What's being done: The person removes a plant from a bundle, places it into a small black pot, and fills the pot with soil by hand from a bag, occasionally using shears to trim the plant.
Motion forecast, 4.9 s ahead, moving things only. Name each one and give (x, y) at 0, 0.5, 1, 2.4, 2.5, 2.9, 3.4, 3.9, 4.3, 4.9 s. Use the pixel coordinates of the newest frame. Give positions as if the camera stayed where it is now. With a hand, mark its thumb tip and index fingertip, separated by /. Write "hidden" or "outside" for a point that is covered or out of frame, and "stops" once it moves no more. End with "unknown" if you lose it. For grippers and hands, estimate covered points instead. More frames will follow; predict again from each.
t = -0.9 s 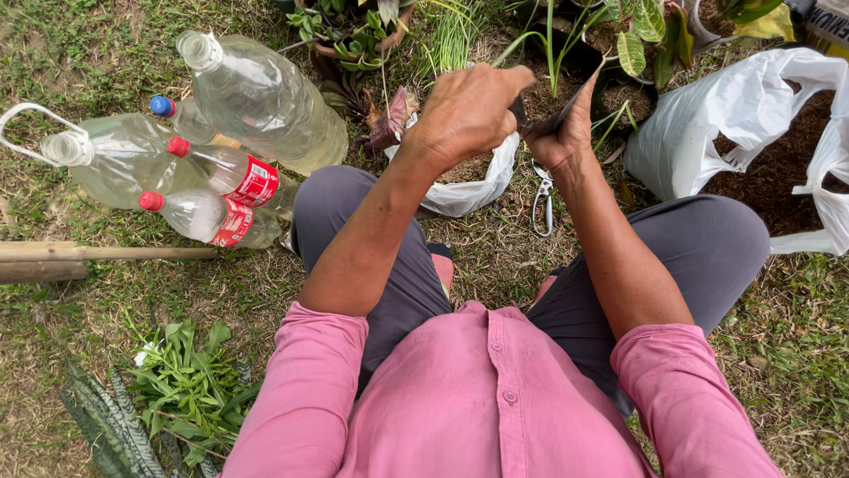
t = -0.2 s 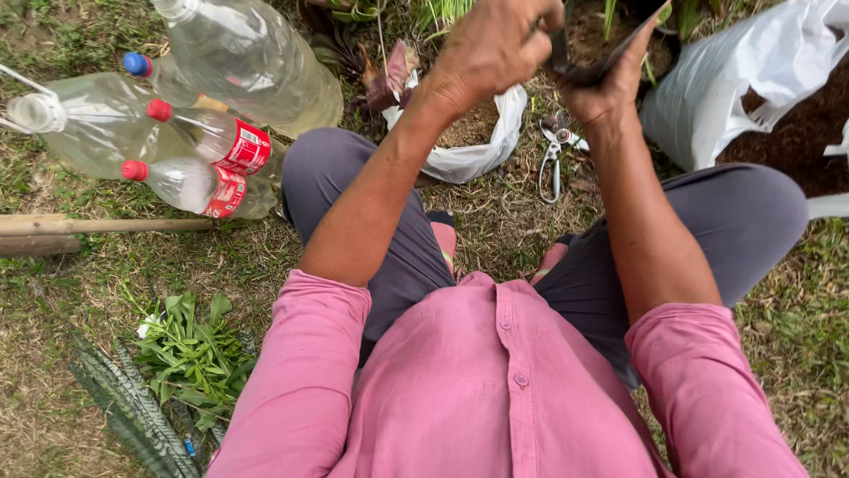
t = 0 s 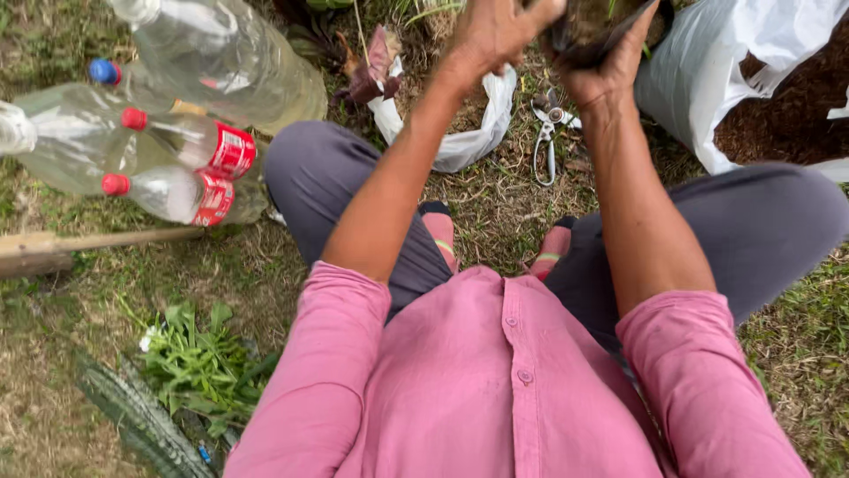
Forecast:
small black pot with green seedling: (597, 29) (567, 106) (573, 67) (572, 68) (573, 70) (574, 67) (571, 69) (565, 76) stops
left hand: outside/(531, 7) (534, 98)/(530, 100) (550, 54)/(544, 55) (554, 53)/(548, 34) (554, 50)/(548, 44) (549, 47)/(549, 45) (552, 51)/(555, 44) (551, 55)/(553, 48) (548, 54)/(554, 49) (554, 60)/(550, 51)
right hand: (658, 12)/outside (605, 94)/(560, 87) (612, 49)/(578, 57) (599, 75)/(592, 56) (599, 71)/(596, 49) (602, 73)/(598, 40) (602, 76)/(584, 57) (593, 83)/(579, 63) (594, 86)/(581, 65) (595, 76)/(593, 67)

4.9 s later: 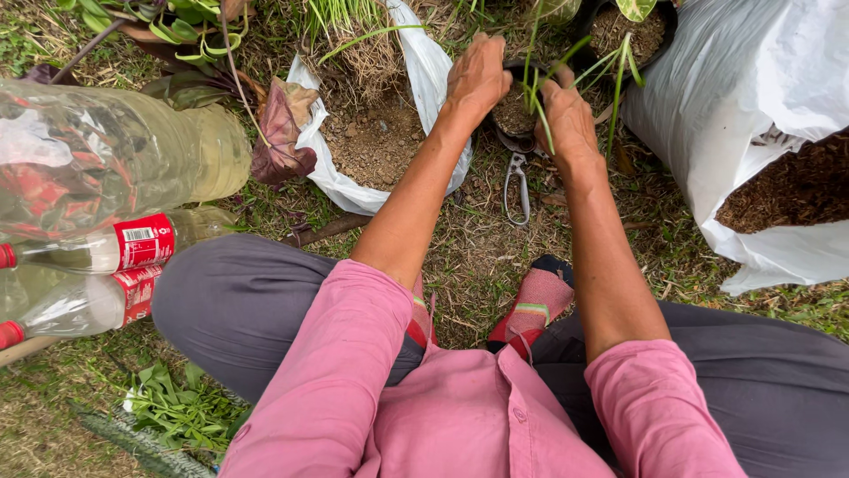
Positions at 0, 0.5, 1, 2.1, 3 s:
left hand: (502, 73)/(496, 63) (495, 65)/(501, 64) (495, 79)/(490, 78) (496, 71)/(490, 81) (497, 58)/(496, 62)
right hand: (551, 100)/(549, 84) (550, 105)/(541, 81) (558, 101)/(564, 71) (551, 107)/(552, 60) (546, 112)/(542, 77)

